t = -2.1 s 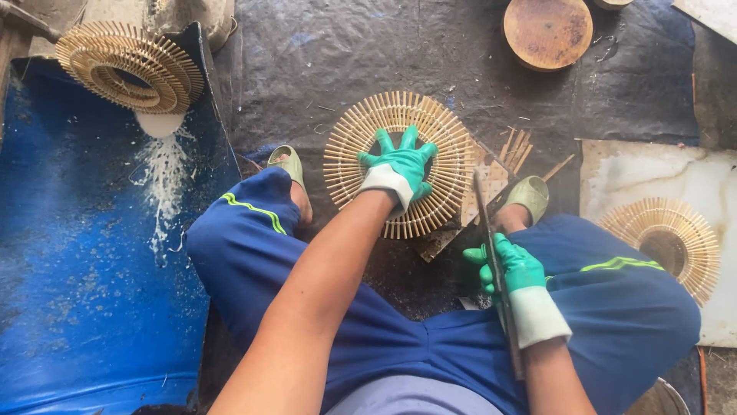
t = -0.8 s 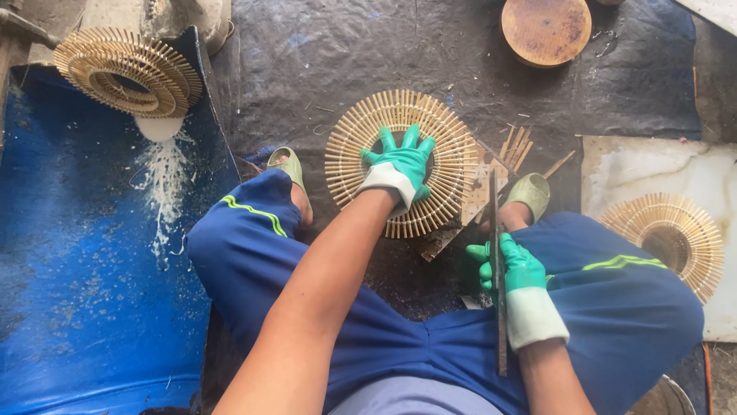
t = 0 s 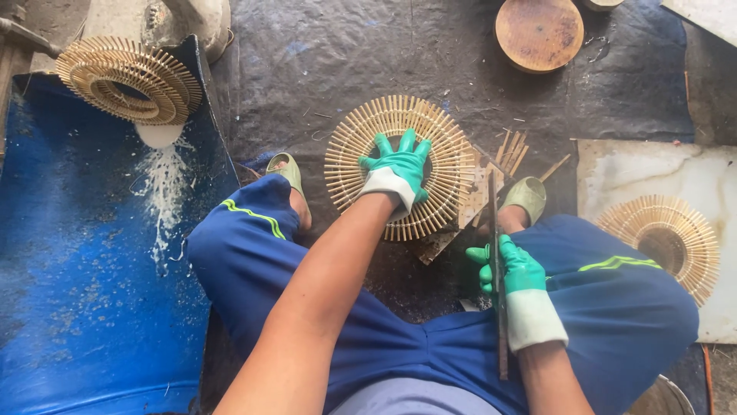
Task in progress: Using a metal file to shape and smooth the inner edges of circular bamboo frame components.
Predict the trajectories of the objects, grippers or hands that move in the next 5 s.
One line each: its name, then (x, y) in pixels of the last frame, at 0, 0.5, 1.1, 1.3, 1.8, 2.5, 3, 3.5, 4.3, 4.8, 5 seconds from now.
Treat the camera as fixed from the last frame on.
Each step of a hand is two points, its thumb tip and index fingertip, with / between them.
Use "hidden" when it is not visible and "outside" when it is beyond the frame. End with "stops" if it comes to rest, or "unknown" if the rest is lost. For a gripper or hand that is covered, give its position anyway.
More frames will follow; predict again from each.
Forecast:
long dark metal file: (497, 276) (501, 277) (495, 281) (497, 280) (496, 281) (497, 269) (505, 267) (573, 149) (542, 120) (676, 99) (727, 106)
spoked bamboo ring: (398, 167) (398, 165) (397, 166) (397, 165) (403, 167) (410, 165) (410, 167) (426, 171) (416, 149) (551, 151) (617, 152)
round turntable with square peg: hidden hidden hidden hidden hidden (412, 166) (443, 222) stops
left hand: (425, 199)/(427, 139) (428, 195)/(432, 146) (425, 196)/(432, 150) (427, 195)/(425, 138) (426, 199)/(423, 135) (423, 198)/(423, 145) (389, 193)/(357, 160) (366, 188)/(370, 178) (353, 193)/(351, 183) unknown
right hand: (502, 237)/(479, 250) (501, 239)/(485, 253) (499, 240)/(480, 255) (499, 241)/(481, 254) (500, 239)/(483, 250) (502, 232)/(487, 246) (512, 225)/(494, 238) (537, 159)/(536, 153) (499, 132)/(504, 111) (682, 87)/(646, 81) (734, 91)/outside

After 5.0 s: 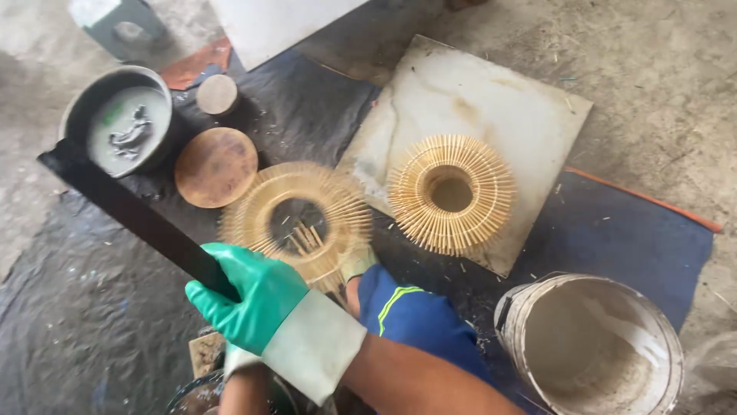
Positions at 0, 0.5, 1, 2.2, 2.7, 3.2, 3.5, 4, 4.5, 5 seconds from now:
long dark metal file: (213, 277) (205, 252) hidden hidden hidden hidden (290, 339) (318, 329) (298, 338) (287, 326)
spoked bamboo ring: (297, 226) (456, 192) stops
left hand: (239, 276)/(253, 267) (340, 231)/(333, 220) outside outside outside outside outside outside outside outside
right hand: (190, 286)/(200, 248) (168, 288)/(174, 274) (196, 349)/(190, 349) (242, 300)/(236, 299) unknown

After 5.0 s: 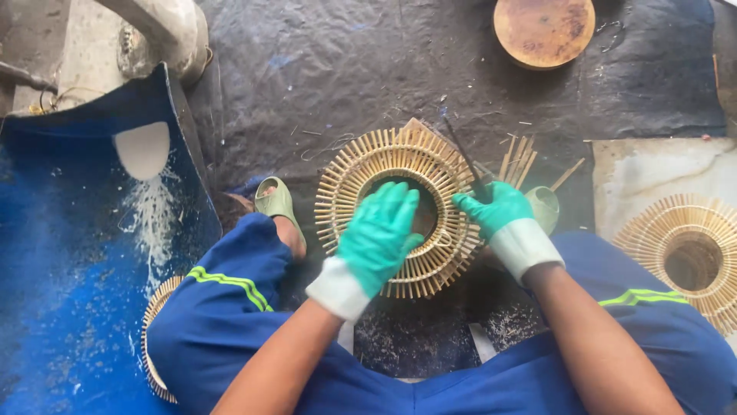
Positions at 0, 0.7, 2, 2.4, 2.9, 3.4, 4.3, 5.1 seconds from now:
long dark metal file: (481, 190) (477, 191) hidden hidden hidden (459, 182) (542, 331) (502, 354)
spoked bamboo ring: (400, 211) (422, 214) (380, 210) (375, 200) (396, 216) (400, 218) stops
round turntable with square peg: (412, 212) (412, 212) (412, 212) (412, 212) (412, 212) (412, 212) (401, 207) (400, 203)
left hand: (408, 234)/(396, 191) (424, 242)/(416, 195) (380, 212)/(366, 169) (379, 210)/(366, 169) (392, 220)/(381, 178) (405, 238)/(375, 186) (404, 240)/(391, 187) (404, 239)/(391, 184)
right hand: (454, 199)/(468, 197) (457, 197)/(478, 204) (418, 178)/(442, 188) (403, 170)/(426, 181) (442, 168)/(460, 181) (476, 208)/(469, 219) (548, 301)/(553, 254) (510, 314)/(503, 286)

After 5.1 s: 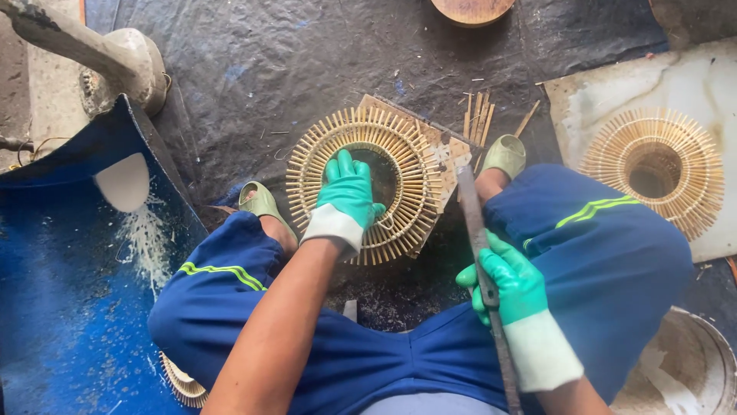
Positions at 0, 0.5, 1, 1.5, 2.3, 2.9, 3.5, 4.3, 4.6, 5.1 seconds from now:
long dark metal file: (489, 294) (492, 297) (492, 284) (492, 303) (484, 299) (493, 288) (503, 268) (516, 260) (522, 264) (508, 288)
left hand: (380, 211)/(356, 162) (380, 213)/(357, 165) (375, 218)/(361, 168) (383, 209)/(354, 167) (387, 213)/(369, 170) (380, 222)/(374, 174) (377, 220)/(360, 167) (371, 217)/(356, 162) (377, 208)/(369, 160) (382, 204)/(350, 155)
right hand: (487, 253)/(479, 232) (487, 260)/(478, 243) (481, 248)/(466, 235) (484, 271)/(473, 254) (484, 265)/(473, 247) (485, 258)/(473, 243) (497, 251)/(493, 224) (442, 236)/(433, 222) (450, 239)/(445, 224) (495, 223)/(496, 197)

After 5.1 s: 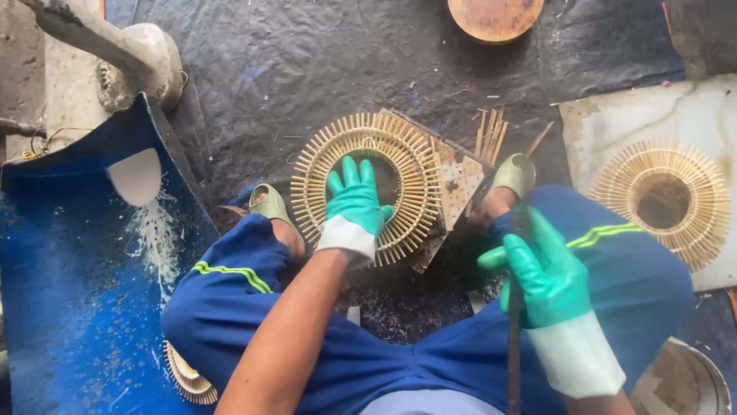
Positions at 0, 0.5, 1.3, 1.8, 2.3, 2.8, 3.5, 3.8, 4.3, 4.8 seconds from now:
long dark metal file: (516, 305) (483, 307) (483, 307) (484, 306) (488, 304) (487, 301) (486, 310) (489, 311) (475, 299) (490, 307)
spoked bamboo ring: (365, 189) (368, 189) (375, 192) (374, 198) (375, 197) (372, 198) (370, 200) (371, 203) (365, 200) (363, 197)
left hand: (392, 211)/(364, 160) (387, 216)/(377, 160) (396, 220)/(381, 167) (392, 227)/(390, 175) (387, 232)/(393, 182) (390, 223)/(366, 174) (389, 226)/(369, 174) (388, 225)/(370, 173) (388, 223)/(367, 170) (379, 232)/(379, 179)
right hand: (508, 240)/(509, 214) (475, 268)/(460, 257) (477, 266)/(462, 254) (475, 267)/(458, 258) (481, 265)/(463, 257) (479, 259)/(460, 253) (479, 269)/(457, 265) (481, 275)/(457, 269) (469, 265)/(450, 258) (488, 264)/(476, 248)

